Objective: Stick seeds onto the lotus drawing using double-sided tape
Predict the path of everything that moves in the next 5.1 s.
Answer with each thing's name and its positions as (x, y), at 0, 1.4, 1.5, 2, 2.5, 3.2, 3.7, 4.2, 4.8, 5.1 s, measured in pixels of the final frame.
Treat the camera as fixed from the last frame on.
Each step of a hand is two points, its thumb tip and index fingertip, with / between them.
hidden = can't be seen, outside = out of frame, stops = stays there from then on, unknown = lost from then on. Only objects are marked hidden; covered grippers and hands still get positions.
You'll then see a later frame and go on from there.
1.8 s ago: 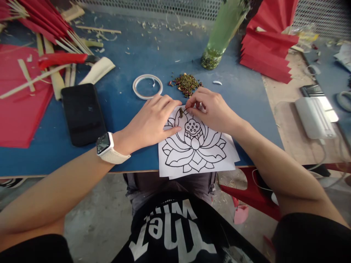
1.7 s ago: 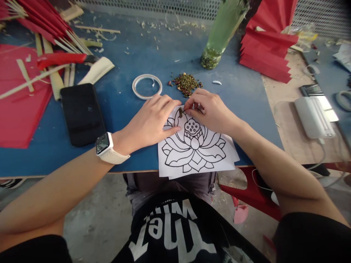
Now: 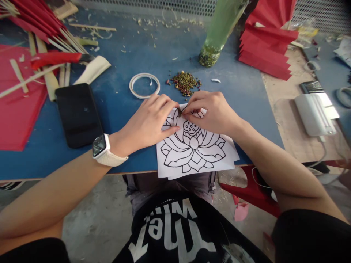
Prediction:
left hand: (175, 125)/(177, 110) (175, 125)/(183, 110) (176, 125)/(183, 105) (175, 125)/(180, 106) (174, 126)/(178, 109) (174, 126)/(177, 111) (174, 126)/(179, 113) (174, 124)/(181, 116) (174, 124)/(182, 113) (175, 124)/(182, 110)
right hand: (185, 112)/(182, 118) (210, 95)/(203, 92) (209, 97)/(205, 95) (199, 92)/(202, 94) (184, 111)/(179, 117) (186, 113)/(182, 115) (185, 113)/(180, 114) (185, 110)/(185, 110) (196, 95)/(195, 93) (208, 94)/(202, 92)

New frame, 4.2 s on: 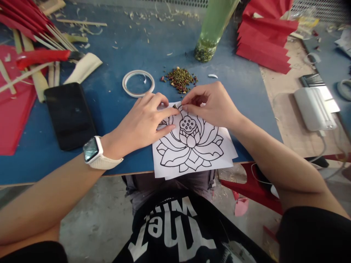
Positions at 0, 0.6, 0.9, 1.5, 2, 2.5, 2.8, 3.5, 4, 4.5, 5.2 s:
left hand: (171, 123)/(178, 115) (171, 122)/(178, 111) (172, 123)/(178, 108) (172, 123)/(176, 106) (171, 124)/(173, 109) (171, 124)/(173, 109) (171, 124)/(173, 109) (171, 124)/(174, 109) (171, 124)/(175, 115) (173, 122)/(176, 121) (175, 123)/(179, 115)
right hand: (181, 108)/(182, 108) (192, 92)/(192, 90) (205, 91)/(199, 88) (192, 95)/(194, 95) (181, 112)/(178, 114) (182, 112)/(180, 114) (181, 113)/(179, 115) (181, 111)/(177, 113) (181, 110)/(179, 111) (180, 111)/(178, 112) (177, 105)/(182, 105)

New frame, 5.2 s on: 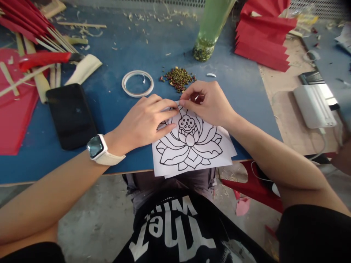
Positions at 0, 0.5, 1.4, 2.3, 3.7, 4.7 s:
left hand: (175, 122)/(178, 114) (174, 120)/(179, 109) (174, 122)/(180, 111) (170, 119)/(177, 102) (169, 120)/(173, 113) (170, 119)/(174, 113)
right hand: (176, 104)/(181, 104) (190, 88)/(191, 88) (193, 93)/(198, 92) (181, 111)/(179, 111) (184, 111)/(180, 112) (178, 110)/(178, 109)

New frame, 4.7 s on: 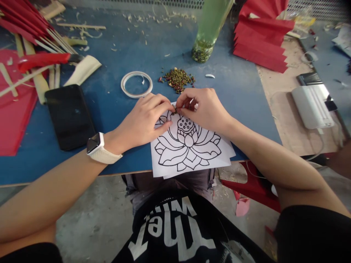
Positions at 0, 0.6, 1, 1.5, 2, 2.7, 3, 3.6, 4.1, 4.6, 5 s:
lotus drawing sheet with seeds on one petal: (189, 137) (189, 137) (189, 137) (189, 137) (185, 135) (184, 136) (179, 131) (178, 115) (179, 112) (177, 114) (173, 105)
left hand: (169, 120)/(173, 113) (169, 119)/(179, 116) (167, 116)/(174, 107) (166, 117)/(174, 120) (171, 122)/(161, 105) (166, 118)/(161, 99) (168, 99)/(158, 88) (148, 82)/(140, 74) (168, 88)/(150, 88) (168, 90)/(149, 88) (163, 83)/(143, 75)
right hand: (177, 111)/(177, 110) (175, 103)/(180, 102) (179, 110)/(177, 112) (179, 113)/(176, 117) (182, 120)/(182, 104) (181, 118)/(180, 102) (177, 106)/(182, 93) (186, 80)/(204, 73) (188, 71)/(209, 72) (187, 78)/(208, 75) (186, 84)/(194, 76)

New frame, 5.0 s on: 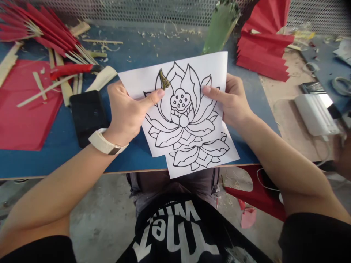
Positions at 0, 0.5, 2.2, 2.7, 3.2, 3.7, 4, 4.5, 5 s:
lotus drawing sheet with seeds on one petal: (182, 109) (184, 97) (188, 91) (196, 84) (207, 75) (207, 71) (205, 73) (209, 70) (208, 124)
left hand: (174, 90)/(155, 83) (165, 85)/(155, 92) unknown
right hand: (194, 91)/(201, 84) (197, 80)/(199, 81) (207, 80)/(206, 78) (215, 74)/(212, 73) (223, 63)/(220, 64) (223, 61)/(219, 63) (221, 61)/(218, 64) (223, 59)/(222, 61) (207, 110)/(205, 96)

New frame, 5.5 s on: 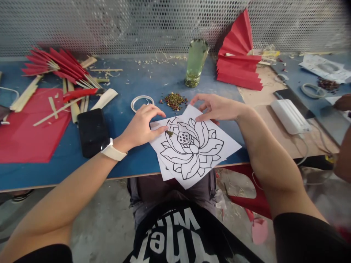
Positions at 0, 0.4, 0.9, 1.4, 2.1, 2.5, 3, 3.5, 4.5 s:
lotus drawing sheet with seeds on one petal: (193, 145) (186, 143) stops
white double-sided tape roll: (143, 104) (143, 104) (144, 104) (157, 100) (178, 108) (177, 110) (175, 107) (166, 103) (163, 111)
left hand: (167, 126)/(164, 119) (169, 134)/(170, 125) (147, 114)/(147, 110) (152, 107)/(156, 106) (172, 112)/(177, 112) (172, 111)/(176, 111) (169, 113)/(170, 109) (175, 118)/(173, 119) (171, 113)/(173, 123)
right hand: (193, 124)/(190, 107) (192, 120)/(195, 112) (191, 109)/(196, 108) (180, 112)/(175, 101) (175, 110)/(175, 108) (173, 111)/(174, 110) (174, 104)/(175, 104) (179, 111)/(176, 100) (176, 115)/(175, 116)

